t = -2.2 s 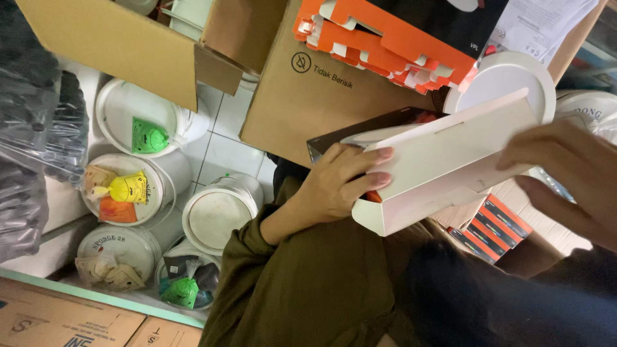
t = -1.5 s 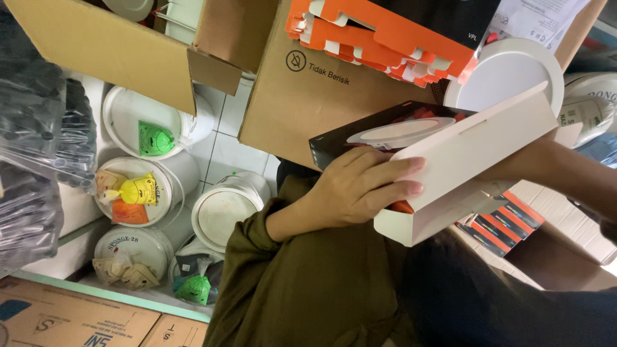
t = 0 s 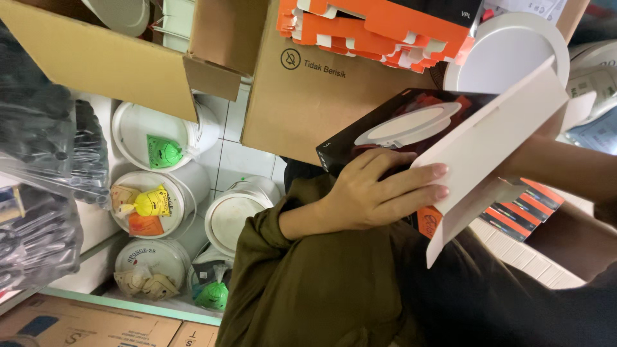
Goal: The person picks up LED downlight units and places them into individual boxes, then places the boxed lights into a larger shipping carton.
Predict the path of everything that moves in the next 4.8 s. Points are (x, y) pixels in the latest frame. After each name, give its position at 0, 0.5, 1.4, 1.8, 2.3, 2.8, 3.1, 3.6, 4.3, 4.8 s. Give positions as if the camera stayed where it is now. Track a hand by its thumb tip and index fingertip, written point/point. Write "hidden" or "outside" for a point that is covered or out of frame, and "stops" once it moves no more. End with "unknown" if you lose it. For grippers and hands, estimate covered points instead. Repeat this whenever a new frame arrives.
black and orange downlight box: (443, 149) (456, 148) (434, 153) (416, 133) (384, 98) (416, 114) (379, 114) (372, 109) (413, 96) (427, 103)
round white LED downlight: (507, 56) (507, 56) (507, 56) (507, 56) (547, 95) (552, 84) (555, 77) (538, 106) (496, 140) (565, 155)
left hand: (420, 188)/(445, 183) (418, 185)/(436, 178) (347, 172)/(343, 147) (338, 153)/(319, 129) (345, 154)/(296, 98) (360, 177)/(332, 94) (366, 176)/(341, 94) (371, 167)/(337, 87) (387, 167)/(361, 94) (388, 172)/(368, 96)
right hand: (467, 145)/(454, 134) (474, 150)/(460, 140) (498, 141)/(497, 124) (558, 108)/(582, 92) (594, 120)/(612, 108) unknown

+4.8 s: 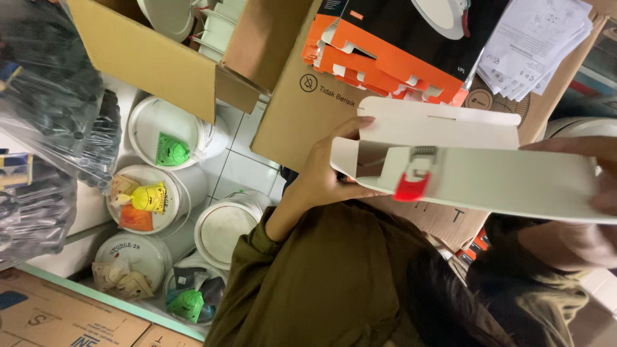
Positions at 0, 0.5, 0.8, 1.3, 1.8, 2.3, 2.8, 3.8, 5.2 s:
black and orange downlight box: (419, 137) (424, 144) (422, 147) (420, 150) (409, 160) (410, 192) (414, 166) (420, 149) (415, 137)
round white LED downlight: (492, 181) (429, 160) (412, 165) (406, 170) (392, 177) (392, 207) (394, 187) hidden (386, 148)
white instruction leaflet: (533, 43) (533, 43) (533, 43) (533, 43) (533, 43) (518, 63) (490, 82) (394, 150) (378, 165)
left hand: (378, 193)/(369, 123) (377, 188)/(360, 121) (377, 191)/(362, 122) (374, 194)/(357, 121) (352, 191)/(334, 127) (343, 204)/(333, 154) (369, 203)/(298, 156) (363, 155)/(370, 164) (374, 168)/(328, 147)
right hand: (519, 194)/(522, 163) (463, 178)/(482, 168) (468, 188)/(466, 176) (474, 199)/(460, 182) (520, 95)/(564, 69) (534, 59)/(598, 30) (569, 139)/(576, 136) (483, 182)/(476, 170) (411, 173)/(394, 158)

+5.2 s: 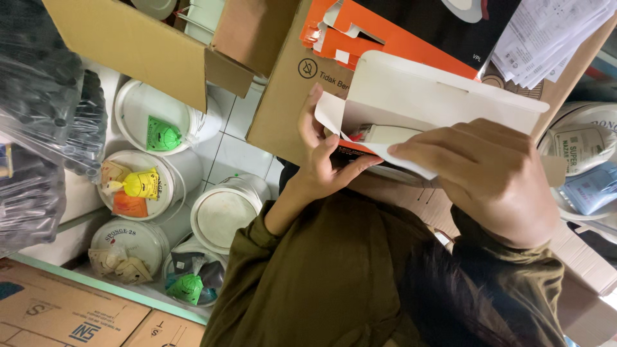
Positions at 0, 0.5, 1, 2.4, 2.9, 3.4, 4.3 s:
black and orange downlight box: (424, 125) (422, 126) (433, 145) (422, 162) (426, 149) (425, 144) (426, 149)
round white LED downlight: (390, 136) (394, 141) (405, 154) hidden hidden hidden hidden
left hand: (378, 157)/(332, 135) (378, 159)/(330, 137) (373, 170)/(314, 132) (363, 168)/(348, 119) (356, 138)/(355, 124) (354, 138)/(352, 128) (362, 149)/(355, 132)
right hand: (419, 164)/(403, 148) (414, 166)/(404, 140) (497, 176)/(506, 159) (480, 210)/(486, 191) (471, 162)/(467, 166) (440, 166)/(448, 170) (512, 146)/(509, 133)

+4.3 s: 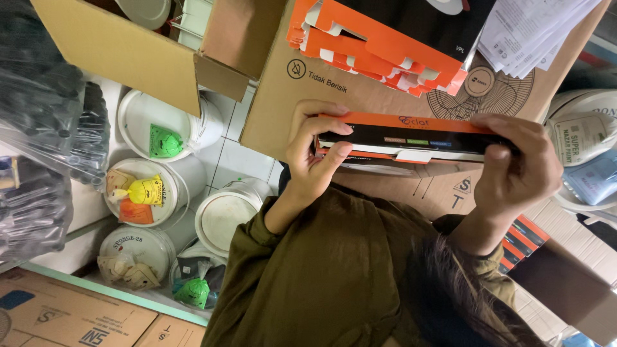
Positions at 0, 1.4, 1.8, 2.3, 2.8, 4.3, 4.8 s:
black and orange downlight box: (415, 142) (411, 138) (412, 139) (406, 139) (410, 140) (391, 125) (387, 103)
left hand: (350, 144)/(343, 128) (349, 134)/(350, 127) (360, 155)/(349, 140) (359, 148)/(349, 140) (350, 149)/(342, 140) (301, 87)/(323, 80) (322, 122)/(355, 116)
right hand: (500, 135)/(498, 122) (479, 150)/(473, 142) (450, 163)/(462, 147) (409, 171)/(438, 123) (443, 160)/(473, 102) (470, 157)/(508, 82) (433, 90)/(462, 12)

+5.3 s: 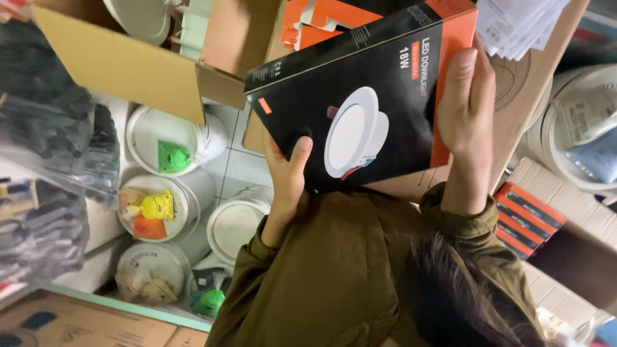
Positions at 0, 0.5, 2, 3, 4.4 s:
black and orange downlight box: (362, 106) (321, 196) (431, 125) (579, 263) (579, 263)
left hand: (297, 144)/(286, 113) (279, 212)/(263, 189) (394, 135)/(390, 124) (343, 138)/(348, 110) (305, 47)/(297, 22)
right hand: (464, 53)/(456, 24) (368, 190)/(371, 139) (422, 134)/(404, 117) (370, 132)/(364, 120) (401, 176)/(393, 170)

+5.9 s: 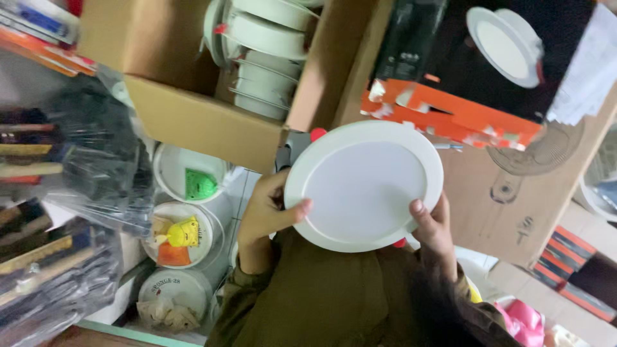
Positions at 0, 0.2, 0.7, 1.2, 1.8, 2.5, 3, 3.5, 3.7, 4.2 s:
round white LED downlight: (364, 186) (416, 194) (456, 150) stops
flattened black and orange downlight box: (487, 58) (487, 58) (487, 58) (487, 58) (399, 44) (281, 172) (341, 165) (362, 146) (385, 120) (374, 125)
left hand: (309, 204)/(310, 187) (356, 219)/(359, 204) (403, 172)/(401, 167) (283, 97)/(286, 86) (308, 144)/(287, 75) (193, 193)/(152, 153) (246, 173)/(231, 127) (273, 157)/(245, 143) (300, 173)/(283, 145) (298, 164)/(294, 158)
right hand: (416, 203)/(415, 172) (461, 197)/(462, 175) (499, 142)/(503, 135) (505, 112)/(529, 82) (472, 135)/(505, 82) (407, 143)/(389, 136) (403, 192)/(398, 111) (421, 150)/(418, 137) (442, 130)/(437, 115) (406, 142)/(412, 132)

